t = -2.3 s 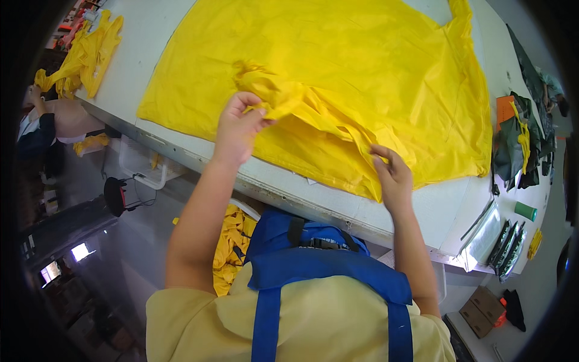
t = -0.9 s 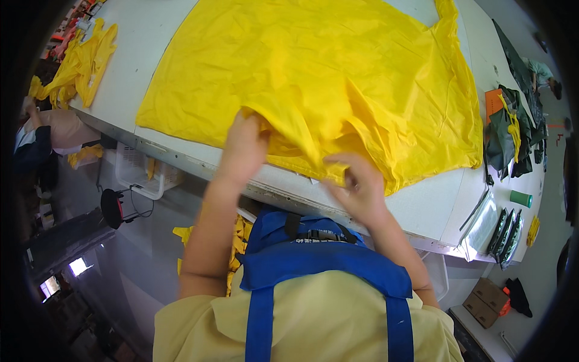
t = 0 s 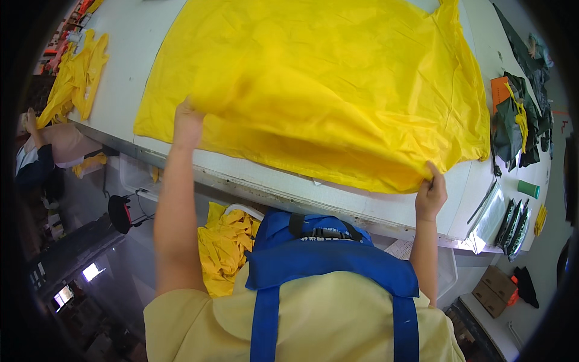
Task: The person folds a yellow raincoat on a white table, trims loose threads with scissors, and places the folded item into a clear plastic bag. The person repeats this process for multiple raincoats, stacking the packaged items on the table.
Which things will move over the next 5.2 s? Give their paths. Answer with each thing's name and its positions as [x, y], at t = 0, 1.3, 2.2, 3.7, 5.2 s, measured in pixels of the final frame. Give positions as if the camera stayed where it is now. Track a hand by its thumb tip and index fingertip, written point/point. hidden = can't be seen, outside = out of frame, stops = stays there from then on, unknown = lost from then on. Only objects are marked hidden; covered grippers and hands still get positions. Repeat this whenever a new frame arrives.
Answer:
yellow raincoat: [317, 91] [318, 90] [308, 112] [297, 105] [371, 97]
left hand: [218, 108]/[222, 102] [214, 91]/[207, 88] [166, 161]/[148, 151] [175, 110]/[155, 109] [442, 105]/[444, 87]
right hand: [423, 180]/[421, 165] [444, 164]/[452, 158] [426, 217]/[420, 208] [410, 149]/[415, 133] [484, 51]/[478, 45]

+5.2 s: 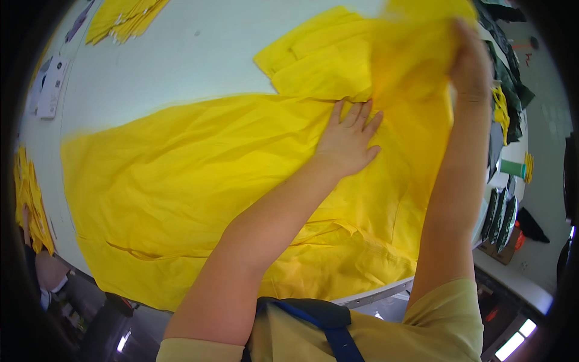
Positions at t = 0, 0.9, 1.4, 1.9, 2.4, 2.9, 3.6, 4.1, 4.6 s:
yellow raincoat: [262, 195] [218, 225] [153, 276] [154, 265] [193, 229] [193, 216] [180, 230] [184, 219] [184, 215]
left hand: [378, 146]/[378, 113] [110, 149]/[115, 153] [158, 284]/[142, 283] [92, 188]/[89, 183] [132, 167]/[123, 159] [125, 143]/[121, 136] [145, 240]/[137, 227] [141, 132]/[142, 129] [147, 130]/[146, 125]
right hand: [444, 39]/[430, 28] [421, 191]/[419, 181] [165, 210]/[166, 189] [181, 255]/[166, 251] [358, 112]/[357, 103] [357, 96]/[362, 98] [306, 194]/[305, 172] [253, 165]/[249, 144] unknown

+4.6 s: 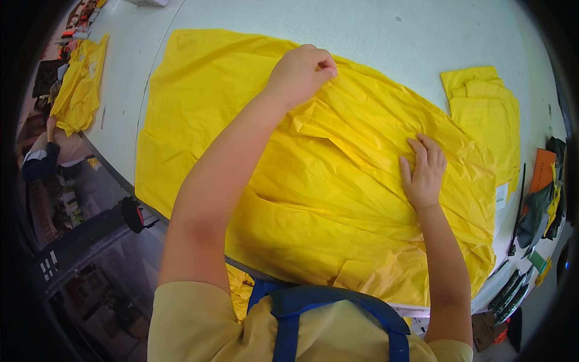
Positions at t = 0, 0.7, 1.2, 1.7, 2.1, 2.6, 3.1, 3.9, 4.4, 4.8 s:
yellow raincoat: [317, 167] [302, 170] [311, 186] [315, 177] [330, 172] [323, 236] [362, 258] [310, 224] [290, 195] [294, 195]
left hand: [329, 69]/[326, 64] [208, 172]/[197, 143] [276, 206]/[272, 194] [296, 148]/[295, 124] [298, 50]/[304, 38] [217, 238]/[210, 239] [265, 225]/[263, 201] [284, 223]/[283, 197] [188, 196]/[170, 198] [197, 190]/[185, 184]

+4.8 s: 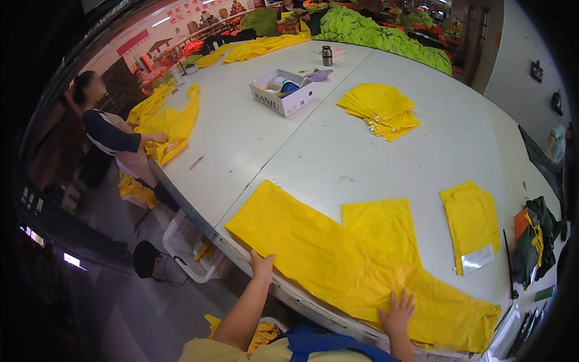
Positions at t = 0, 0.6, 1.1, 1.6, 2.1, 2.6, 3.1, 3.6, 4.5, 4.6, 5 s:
yellow raincoat: [353, 267] [369, 280] [468, 308] [447, 313] [454, 314] [423, 294] [433, 309] [440, 313] [466, 311] [468, 311] [458, 312]
left hand: [272, 255]/[260, 249] [305, 253]/[305, 222] [466, 354]/[481, 347] [410, 279]/[417, 260] [418, 275]/[415, 271] [410, 262]/[403, 258] [456, 283]/[450, 273] [474, 290]/[473, 283] [494, 286]/[495, 284] [496, 285]/[497, 285] [486, 288]/[485, 285]
right hand: [376, 311]/[392, 295] [361, 320]/[389, 303] [369, 301]/[375, 291] [381, 326]/[390, 313] [479, 345]/[472, 346] [467, 313]/[461, 313] [468, 330]/[464, 328] [464, 336]/[461, 331] [482, 331]/[485, 327] [483, 333]/[485, 327] [473, 337]/[471, 330]

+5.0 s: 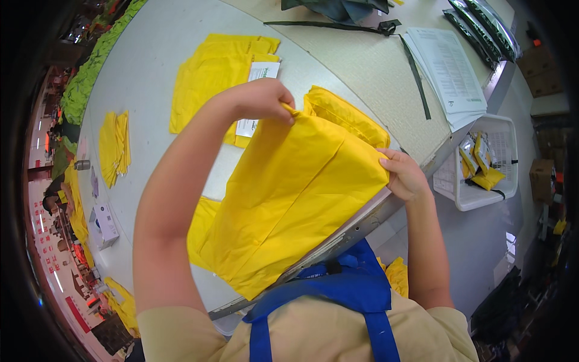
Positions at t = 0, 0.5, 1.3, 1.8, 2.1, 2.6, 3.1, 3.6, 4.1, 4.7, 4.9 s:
yellow raincoat: [299, 186] [306, 186] [281, 207] [284, 199] [283, 200] [290, 197] [320, 161] [333, 139] [280, 174] [266, 196] [265, 199]
left hand: [288, 126]/[289, 116] [323, 108]/[323, 94] [255, 281]/[237, 275] [242, 238]/[219, 224] [250, 228]/[227, 211] [232, 251]/[219, 248] [308, 212]/[264, 170] [321, 190]/[292, 176] [233, 223]/[272, 184] [284, 235]/[286, 211] [284, 235]/[279, 216]
right hand: [381, 159]/[369, 151] [345, 120]/[357, 120] [358, 95]/[360, 102] [364, 96]/[369, 93] [342, 106]/[333, 85] [324, 111]/[324, 82] [304, 164]/[301, 156] [446, 107]/[438, 107] [334, 142]/[331, 144] [306, 211]/[318, 187] [308, 161]/[327, 108]

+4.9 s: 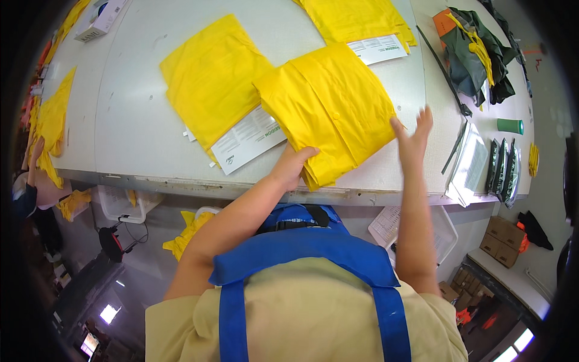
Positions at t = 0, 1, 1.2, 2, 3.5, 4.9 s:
yellow raincoat: [327, 110] [299, 123] [298, 135] [268, 190] [229, 111] [311, 111]
clear plastic bag with label and yellow garment: [222, 101] [222, 101] [222, 101] [222, 101] [220, 84] [309, 75]
left hand: [317, 150]/[315, 132] [316, 154]/[315, 149] [330, 172]/[337, 167] [243, 166]/[247, 147] [271, 104]/[272, 97] [277, 175]/[288, 152]
right hand: [390, 121]/[427, 109] [327, 172]/[343, 130] [318, 190]/[343, 134] [321, 213]/[314, 180] [282, 153]/[296, 123] [307, 119]/[306, 106]

